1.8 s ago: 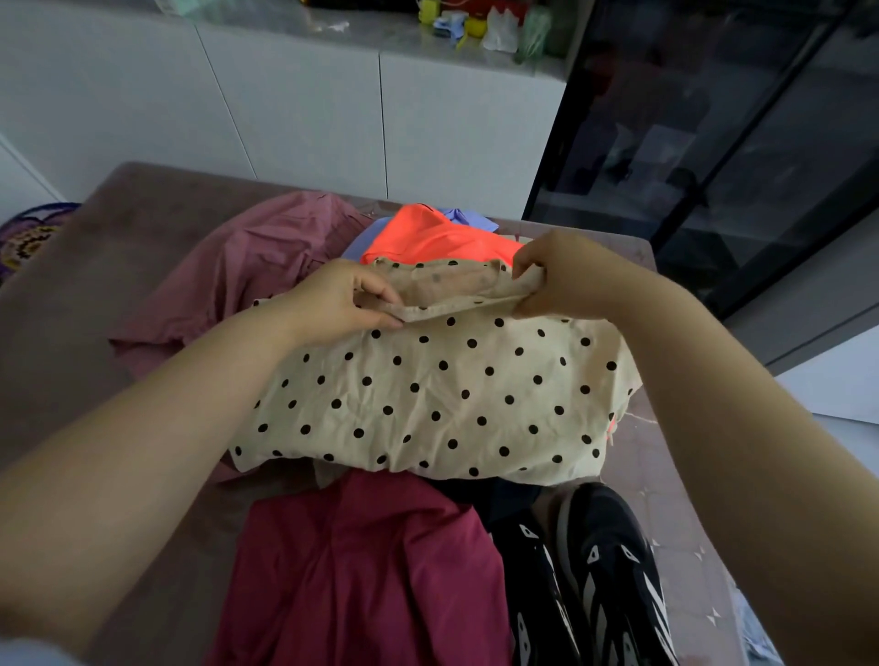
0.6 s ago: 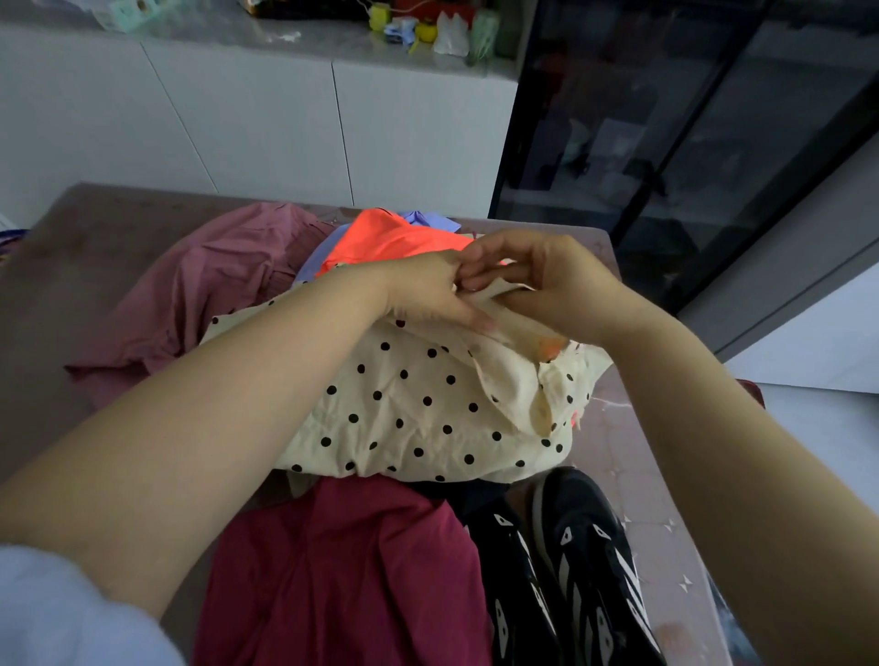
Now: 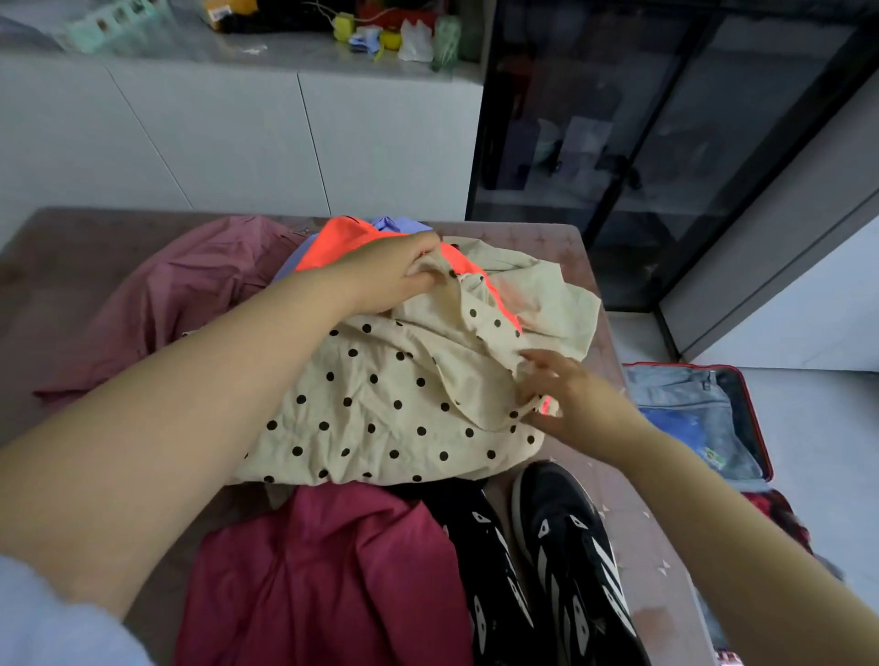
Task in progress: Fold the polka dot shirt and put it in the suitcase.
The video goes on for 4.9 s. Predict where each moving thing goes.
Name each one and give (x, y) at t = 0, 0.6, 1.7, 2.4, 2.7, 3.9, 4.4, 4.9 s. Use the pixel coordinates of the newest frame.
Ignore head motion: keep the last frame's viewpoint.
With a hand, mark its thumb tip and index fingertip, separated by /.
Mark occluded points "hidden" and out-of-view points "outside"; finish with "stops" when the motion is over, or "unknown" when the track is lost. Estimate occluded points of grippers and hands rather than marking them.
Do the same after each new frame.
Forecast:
cream polka dot shirt: (398, 384) (399, 385) (390, 355) (365, 362) (384, 392) (330, 479) (344, 443) (384, 533)
left hand: (442, 278)/(424, 281) (401, 348)/(415, 306) (341, 243)/(333, 234) (451, 392)/(441, 324) (507, 448)/(509, 369) (303, 481)/(271, 402) (335, 594)/(359, 480) (317, 548)/(338, 500)
right hand: (519, 426)/(514, 395) (540, 330)/(533, 293) (544, 266)/(547, 267) (511, 450)/(529, 436) (622, 431)/(586, 394) (383, 594)/(357, 484) (460, 553)/(402, 502) (459, 459)/(457, 478)

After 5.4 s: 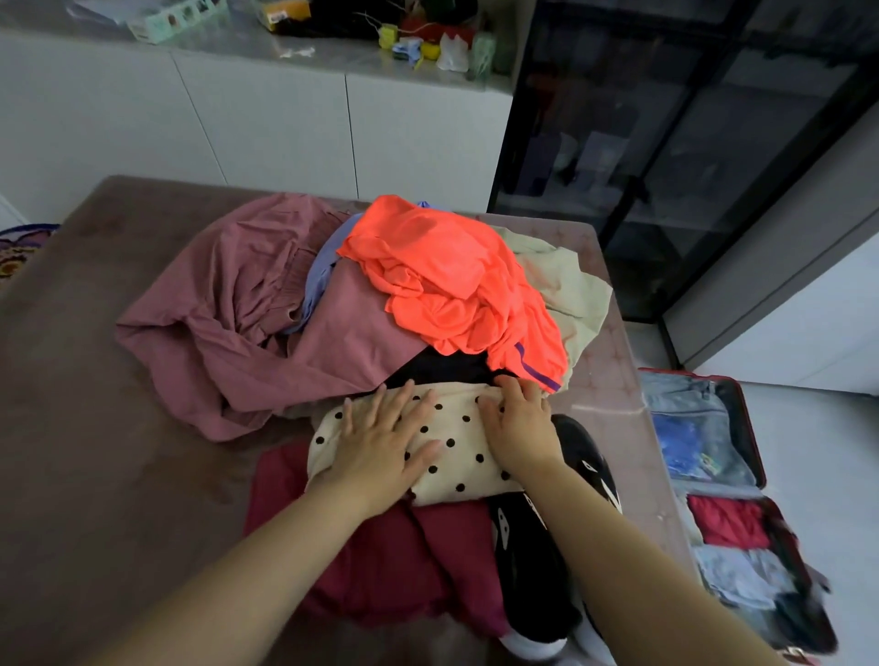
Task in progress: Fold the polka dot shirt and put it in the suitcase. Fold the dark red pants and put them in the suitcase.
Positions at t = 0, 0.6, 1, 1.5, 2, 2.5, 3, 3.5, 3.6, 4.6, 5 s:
cream polka dot shirt: (437, 442) (433, 450) (633, 601) outside outside outside (706, 579) (653, 573) (652, 573) (637, 570) (637, 570)
left hand: (434, 446)/(429, 385) (414, 450)/(409, 388) (669, 644)/(646, 542) outside outside outside/(869, 604) (696, 561)/(672, 546) (643, 574)/(638, 539) (652, 582)/(644, 555) (767, 611)/(741, 570) outside/(861, 559)
right hand: (486, 396)/(497, 377) (457, 459)/(455, 430) (791, 662)/(702, 557) outside outside outside (766, 577)/(761, 566) (692, 564)/(698, 561) (697, 562)/(694, 556) (798, 614)/(786, 572) outside

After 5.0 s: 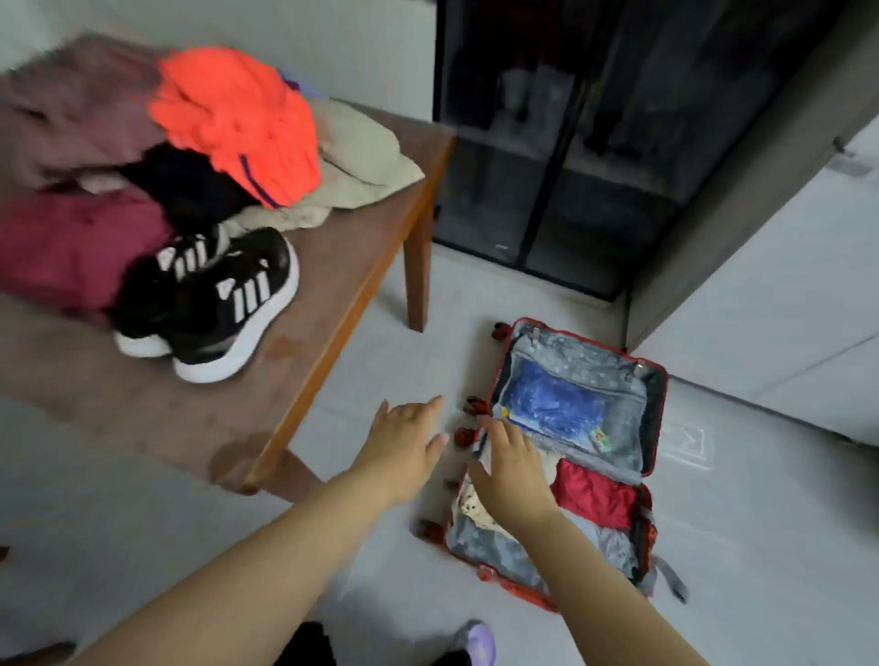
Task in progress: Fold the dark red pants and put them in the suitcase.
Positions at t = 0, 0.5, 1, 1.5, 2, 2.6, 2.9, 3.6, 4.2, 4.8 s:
dark red pants: (76, 247) (76, 247) (76, 247) (77, 244) (103, 231) outside (77, 175) (122, 229) (30, 174) (41, 208)
left hand: (443, 424)/(441, 383) (58, 316)/(73, 270) (15, 249)/(15, 209) (40, 218)/(47, 190) (47, 212)/(78, 181) outside outside (46, 216)/(49, 157) outside outside
right hand: (468, 457)/(476, 416) (146, 358)/(172, 319) (66, 252)/(98, 225) (86, 181)/(88, 180) (17, 209)/(103, 184) outside (201, 138)/(211, 143) (109, 245)/(115, 223) (29, 284)/(19, 295) outside/(34, 156)

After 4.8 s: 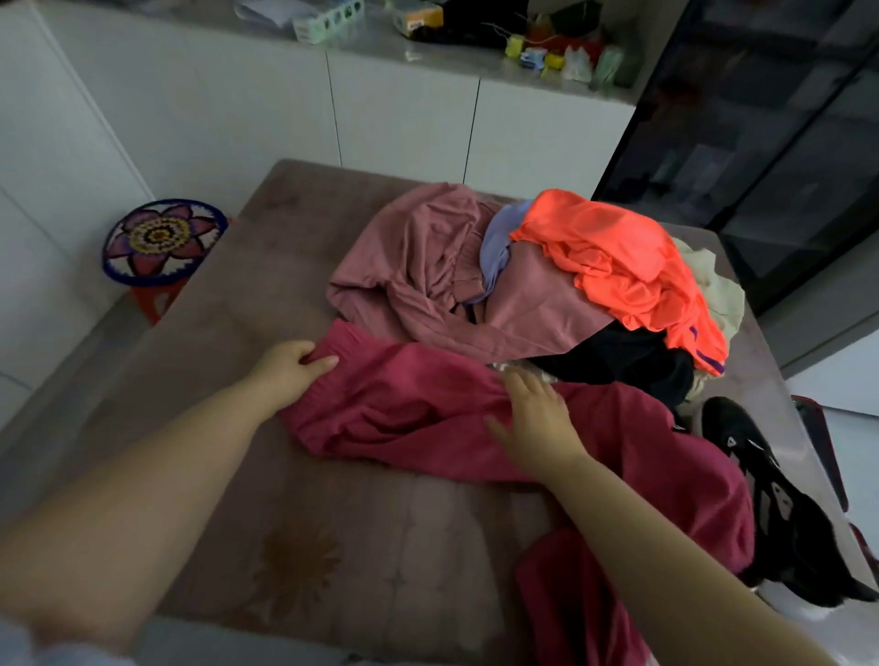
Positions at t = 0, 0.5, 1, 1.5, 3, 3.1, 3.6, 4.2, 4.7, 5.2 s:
dark red pants: (529, 433) (408, 419) (441, 436) (459, 467) (502, 480) (536, 475) (551, 484) (573, 533) (496, 534) (386, 459)
left hand: (337, 357)/(328, 371) (188, 312)/(184, 307) (283, 306)/(279, 259) (426, 492)/(431, 433) (661, 492)/(660, 436) (681, 574)/(721, 487) (601, 613)/(652, 523) outside/(639, 604) (488, 438)/(510, 486) (306, 371)/(328, 318)
right hand: (484, 419)/(497, 369) (502, 494)/(554, 412) (671, 533)/(618, 479) (711, 646)/(690, 558) (834, 469)/(832, 451) outside (861, 627)/outside outside (426, 581)/(445, 433) (467, 443)/(492, 399)

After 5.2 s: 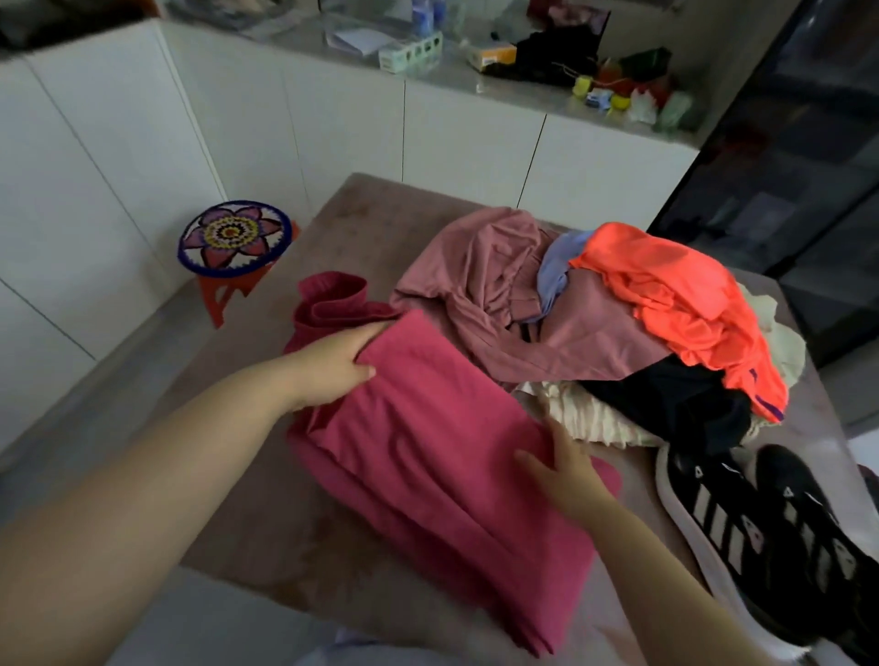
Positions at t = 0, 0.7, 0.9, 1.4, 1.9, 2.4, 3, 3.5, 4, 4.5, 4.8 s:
dark red pants: (439, 460) (419, 438) (430, 443) (442, 481) (435, 487) (406, 459) (380, 441) (367, 431) (378, 442) (400, 461) (428, 469)
left hand: (379, 366)/(403, 319) (324, 327)/(282, 327) (297, 344)/(280, 331) (350, 414)/(353, 398) (408, 422)/(385, 402) (284, 348)/(285, 324) (335, 402)/(339, 358) (438, 494)/(467, 442) (499, 605)/(508, 528) (474, 588)/(474, 528) (556, 631)/(533, 548)
right hand: (516, 456)/(542, 417) (558, 517)/(567, 526) (618, 502)/(620, 506) (634, 568)/(675, 579) (614, 594)/(632, 547) (519, 524)/(545, 467) (452, 541)/(502, 478) (491, 622)/(532, 590) (491, 586)/(496, 569) (565, 443)/(565, 439) (600, 414)/(604, 402)

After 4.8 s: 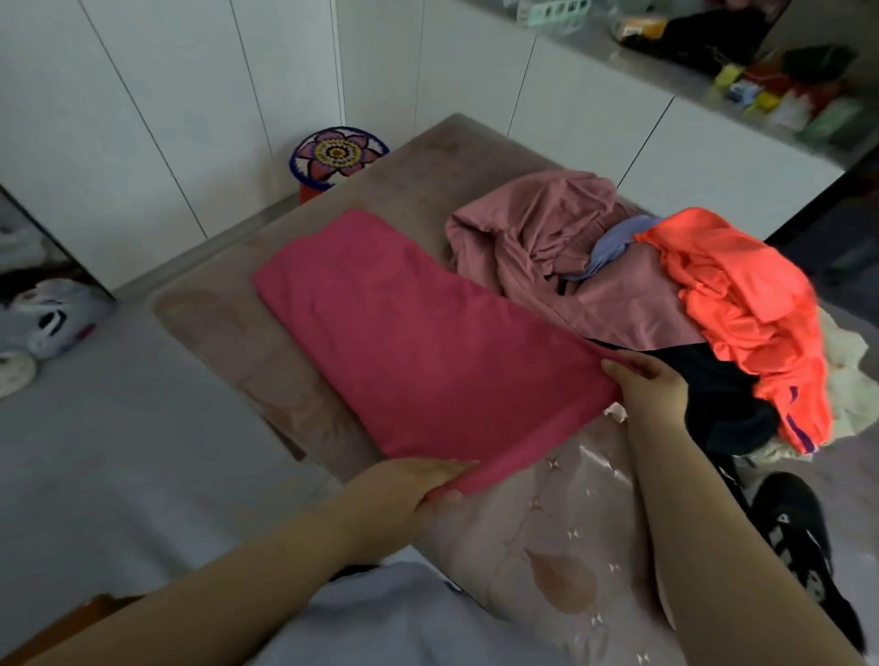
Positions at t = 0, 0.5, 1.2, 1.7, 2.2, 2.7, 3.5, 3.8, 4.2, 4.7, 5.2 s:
dark red pants: (419, 350) (467, 393) (403, 364) (413, 369) (422, 358) (428, 379) (452, 377) (451, 373) (541, 468) outside outside
left hand: (471, 491)/(485, 440) (459, 424)/(494, 438) (281, 341)/(302, 320) (392, 356)/(417, 319) (320, 406)/(383, 366) (442, 258)/(448, 247) (450, 346)/(479, 302) (457, 354)/(480, 324) (533, 487)/(584, 461) outside outside
right hand: (602, 368)/(611, 360) (662, 305)/(669, 279) (407, 341)/(447, 313) (381, 473)/(435, 428) (429, 433)/(417, 402) (514, 403)/(523, 400) (524, 397)/(547, 434) (484, 395)/(520, 408) (612, 464)/(644, 454) outside outside

